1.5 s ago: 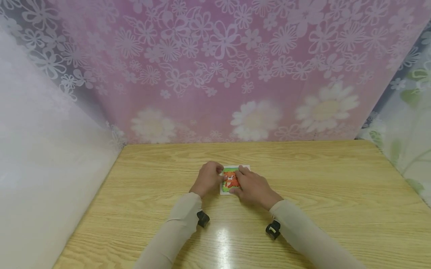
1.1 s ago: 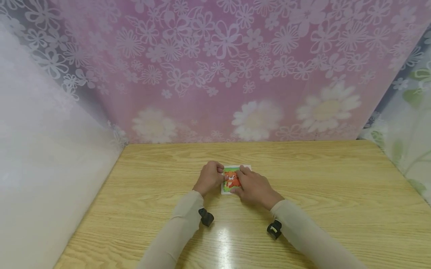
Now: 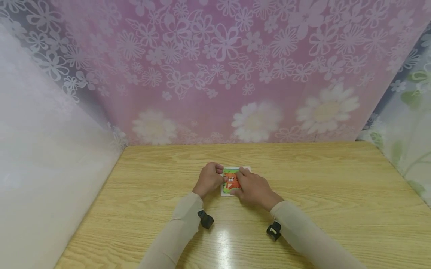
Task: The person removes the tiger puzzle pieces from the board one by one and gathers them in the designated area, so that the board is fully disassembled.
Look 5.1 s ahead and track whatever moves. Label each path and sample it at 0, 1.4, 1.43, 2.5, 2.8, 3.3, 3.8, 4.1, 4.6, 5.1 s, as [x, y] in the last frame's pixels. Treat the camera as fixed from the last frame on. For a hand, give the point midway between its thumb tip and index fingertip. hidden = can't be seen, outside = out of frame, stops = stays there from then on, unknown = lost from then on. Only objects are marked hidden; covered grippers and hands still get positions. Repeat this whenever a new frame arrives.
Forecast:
puzzle piece with tiger ear and green corner: [228, 173] [228, 173] [228, 173] [228, 173] [228, 173] [228, 173] [223, 175] [213, 174] [196, 174] [187, 176]
left hand: [230, 174] [230, 170] [230, 170] [232, 174] [232, 174] [232, 174] [224, 172] [215, 170] [198, 170] [189, 172]

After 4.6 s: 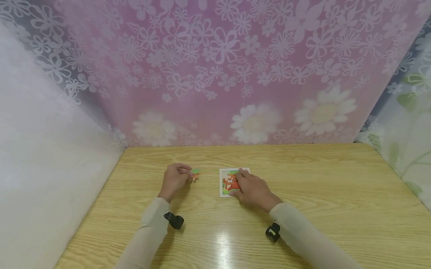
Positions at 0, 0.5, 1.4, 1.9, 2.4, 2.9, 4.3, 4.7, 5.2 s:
puzzle piece with tiger ear and green corner: [195, 175] [186, 177] stops
left hand: [197, 171] [188, 173] [187, 174] [187, 175] [209, 177] [225, 181] [230, 183] stops

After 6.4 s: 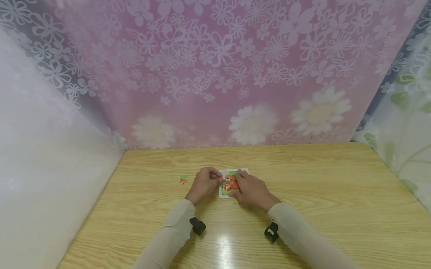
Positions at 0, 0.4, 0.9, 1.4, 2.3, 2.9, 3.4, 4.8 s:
puzzle piece with tiger face: [226, 181] [219, 178] [200, 180] [186, 183] [183, 189] stops
left hand: [227, 178] [220, 177] [202, 177] [189, 180] [185, 185] [185, 185] [185, 185] [228, 189]

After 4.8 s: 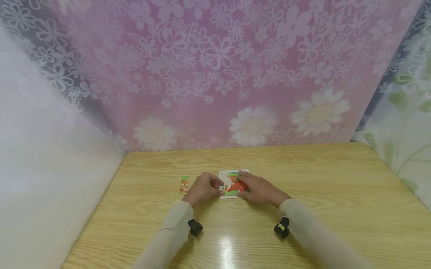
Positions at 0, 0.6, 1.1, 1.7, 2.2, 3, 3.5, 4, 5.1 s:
puzzle piece with tiger paws and grass: [227, 191] [227, 191] [227, 191] [227, 190] [225, 189] [195, 191] [185, 195] [181, 200] [183, 201]
left hand: [229, 189] [229, 192] [229, 192] [229, 191] [227, 187] [198, 189] [187, 193] [184, 196] [185, 198]

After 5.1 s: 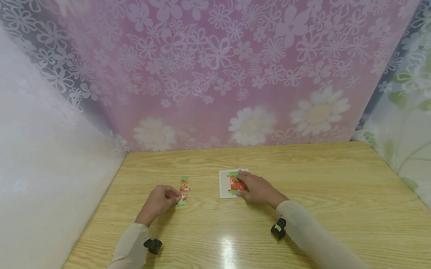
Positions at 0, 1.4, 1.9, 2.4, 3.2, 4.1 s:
left hand: [185, 198] [185, 198] [185, 199] [185, 199] [185, 199] [216, 177]

